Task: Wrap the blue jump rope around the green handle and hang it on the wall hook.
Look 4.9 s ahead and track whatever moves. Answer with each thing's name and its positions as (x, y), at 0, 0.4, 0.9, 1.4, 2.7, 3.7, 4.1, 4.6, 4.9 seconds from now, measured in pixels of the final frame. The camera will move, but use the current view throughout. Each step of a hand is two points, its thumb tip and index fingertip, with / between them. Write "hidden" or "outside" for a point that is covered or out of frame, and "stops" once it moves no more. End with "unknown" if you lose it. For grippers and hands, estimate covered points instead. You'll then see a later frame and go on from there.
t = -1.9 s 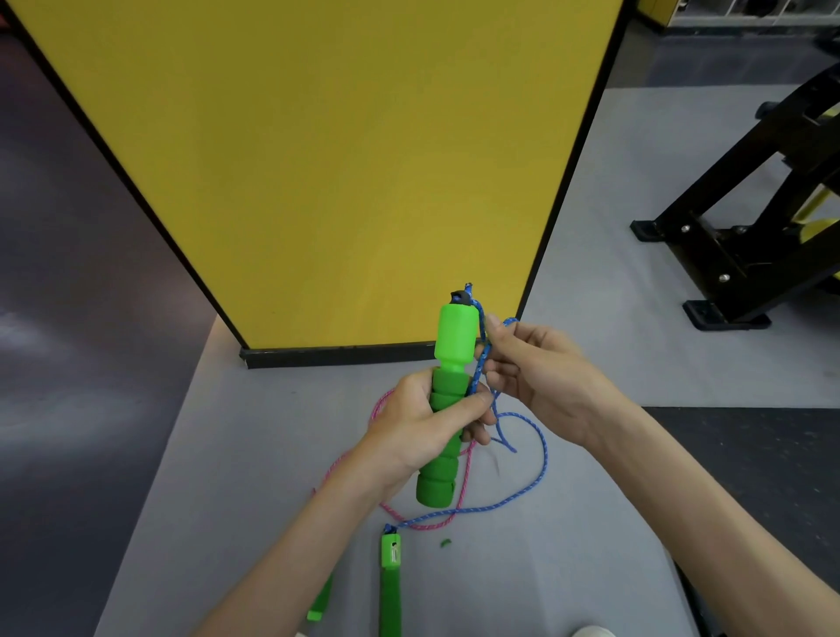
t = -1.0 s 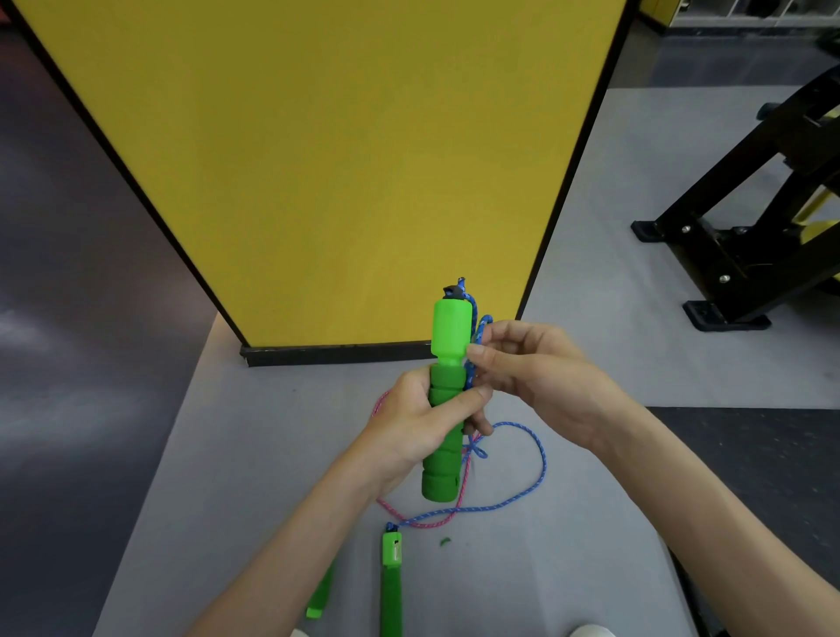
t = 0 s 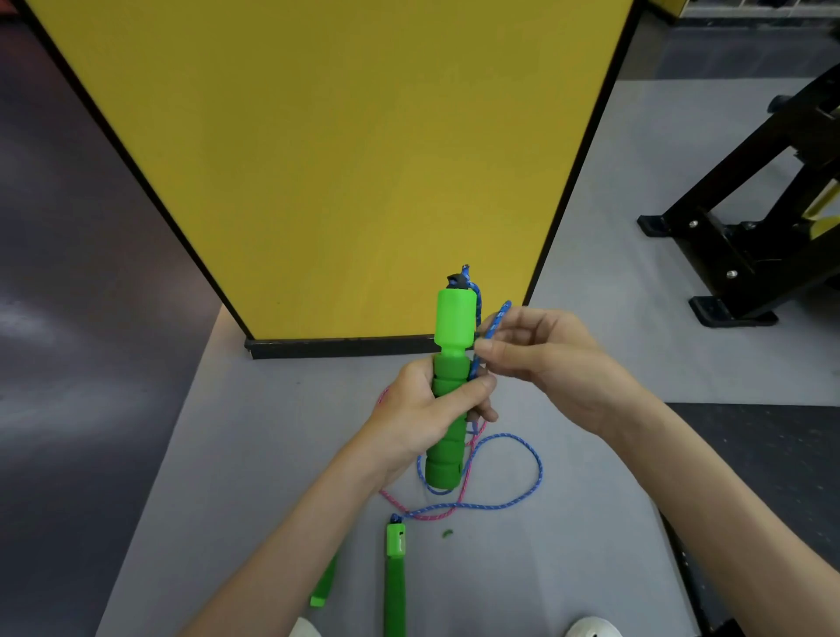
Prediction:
right hand: (478, 350)/(476, 339) (476, 349)/(472, 335) (476, 348)/(478, 341) (473, 353)/(475, 341) (502, 311)/(506, 305) (485, 326)/(491, 315) (474, 353)/(476, 334) (480, 344)/(475, 330) (523, 291)/(532, 286)

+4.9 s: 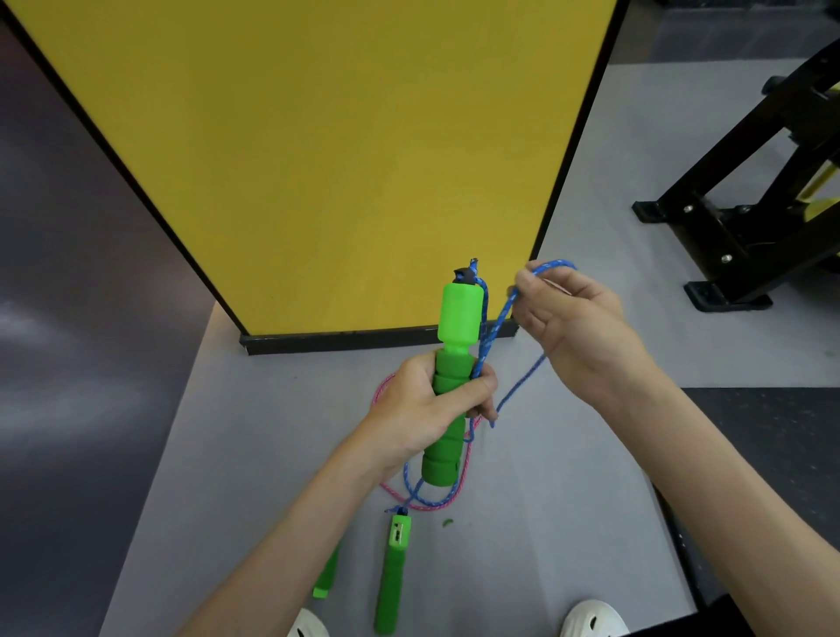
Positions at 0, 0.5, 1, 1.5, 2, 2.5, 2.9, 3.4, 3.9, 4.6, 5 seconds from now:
blue jump rope with green handles: (454, 369) (457, 374) (458, 371) (456, 370) (455, 368) (454, 369) (448, 364) (453, 370) (454, 369) (434, 354) (449, 376)
left hand: (494, 379)/(495, 384) (497, 385)/(492, 395) (504, 380)/(497, 392) (498, 380)/(495, 390) (496, 377)/(494, 383) (495, 376)/(494, 380) (488, 370)/(485, 372) (495, 377)/(492, 387) (495, 373)/(491, 386) (468, 356)/(475, 325) (483, 383)/(476, 362)
right hand: (516, 278)/(526, 273) (526, 277)/(527, 272) (518, 287)/(523, 283) (518, 270)/(520, 271) (495, 289)/(493, 292) (506, 281)/(507, 287) (510, 289)/(511, 287) (496, 304)/(496, 297) (500, 306)/(496, 304) (481, 320)/(480, 322) (503, 286)/(499, 280)

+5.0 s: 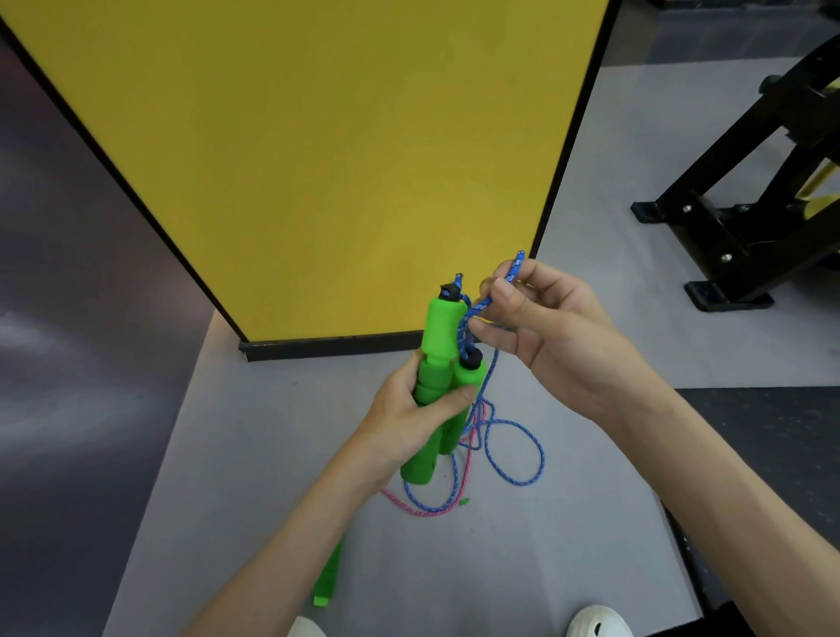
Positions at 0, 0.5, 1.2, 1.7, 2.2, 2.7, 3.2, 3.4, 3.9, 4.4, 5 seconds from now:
blue jump rope with green handles: (444, 381) (457, 385) (457, 384) (464, 388) (466, 385) (419, 359) (396, 350) (404, 370) (429, 400) (450, 428) (462, 392)
left hand: (479, 388)/(471, 366) (479, 386)/(472, 372) (490, 395)/(475, 376) (481, 400)/(486, 392) (497, 423)/(487, 410) (440, 382)/(444, 373) (405, 372)/(388, 382) (408, 391)/(388, 378) (417, 415)/(399, 394) (437, 454)/(418, 427) (468, 437)/(472, 416)
right hand: (495, 290)/(491, 284) (472, 333)/(469, 305) (465, 330)/(475, 307) (457, 326)/(463, 299) (461, 312)/(460, 305) (486, 303)/(475, 344) (446, 348)/(471, 380) (447, 368)/(483, 384) (460, 354)/(491, 367) (470, 366)/(488, 381) (464, 352)/(492, 353)

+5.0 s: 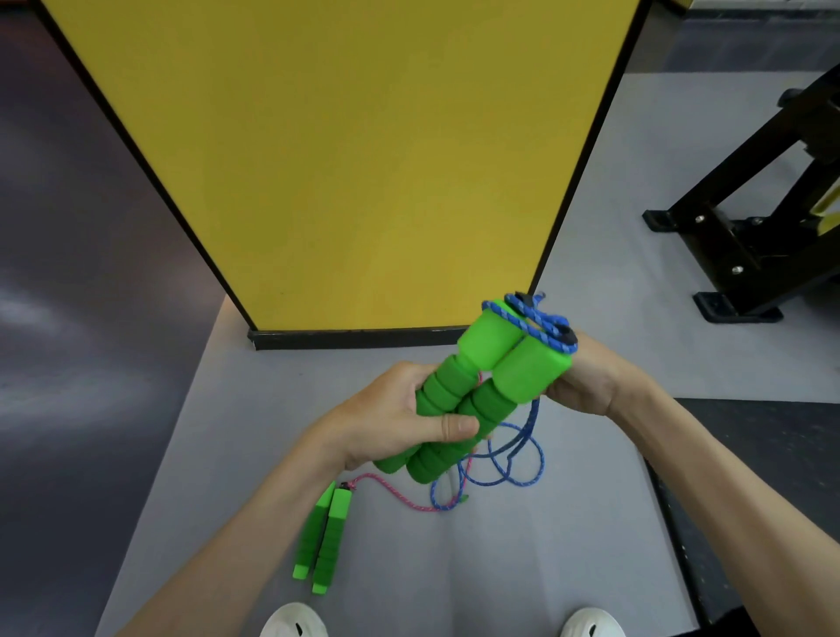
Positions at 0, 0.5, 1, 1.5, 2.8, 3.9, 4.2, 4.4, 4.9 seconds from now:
blue jump rope with green handles: (476, 386) (460, 362) (457, 355) (425, 341) (463, 396) (494, 380) (481, 362) (460, 343) (430, 321)
left hand: (480, 431)/(485, 410) (481, 381)/(480, 379) (480, 373)/(473, 368) (442, 353)/(434, 353) (439, 392)/(443, 380) (497, 417)/(482, 401) (489, 400)/(478, 380) (470, 374)/(466, 360) (440, 347)/(437, 341)
right hand: (481, 347)/(507, 350) (487, 325)/(513, 350) (499, 316)/(489, 341) (504, 311)/(499, 344) (472, 347)/(531, 368) (500, 369)/(506, 361) (501, 355)/(504, 372) (489, 324)/(505, 349) (493, 311)/(492, 338)

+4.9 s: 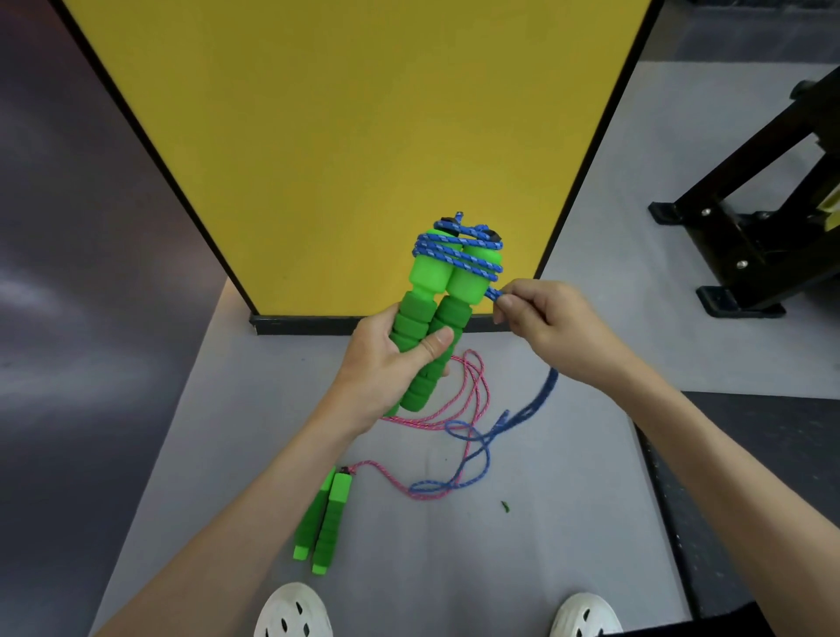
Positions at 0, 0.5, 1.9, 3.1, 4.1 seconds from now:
blue jump rope with green handles: (437, 306) (418, 299) (499, 408) (444, 301) (444, 329)
left hand: (446, 332)/(443, 326) (427, 318)/(417, 328) (480, 407)/(475, 391) (454, 328)/(451, 325) (438, 343)/(418, 325)
right hand: (501, 298)/(499, 324) (481, 292)/(489, 334) (480, 345)/(499, 359) (490, 295)/(508, 339) (461, 293)/(475, 340)

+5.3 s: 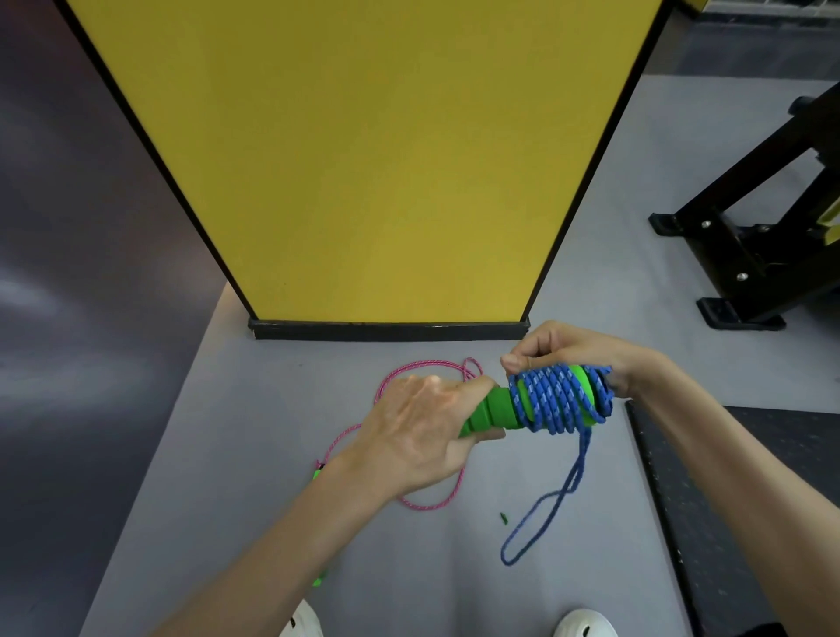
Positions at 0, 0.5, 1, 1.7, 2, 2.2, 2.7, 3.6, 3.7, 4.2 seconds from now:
blue jump rope with green handles: (518, 405) (484, 328) (459, 307) (429, 298) (429, 299) (437, 309) (480, 389) (527, 372) (509, 355) (470, 315)
left hand: (512, 428)/(490, 396) (497, 362)/(476, 363) (477, 337)/(470, 317) (442, 317)/(437, 329) (442, 319)/(432, 334) (451, 328)/(416, 350) (470, 390)/(459, 367) (537, 411)/(514, 401) (522, 390)/(507, 386) (483, 339)/(479, 336)
right hand: (499, 363)/(521, 396) (515, 332)/(551, 337) (499, 310)/(485, 337) (479, 302)/(491, 344) (460, 314)/(473, 355) (460, 328)/(491, 362) (465, 352)/(512, 371) (533, 358)/(524, 366) (530, 369)/(548, 365) (488, 323)/(510, 351)

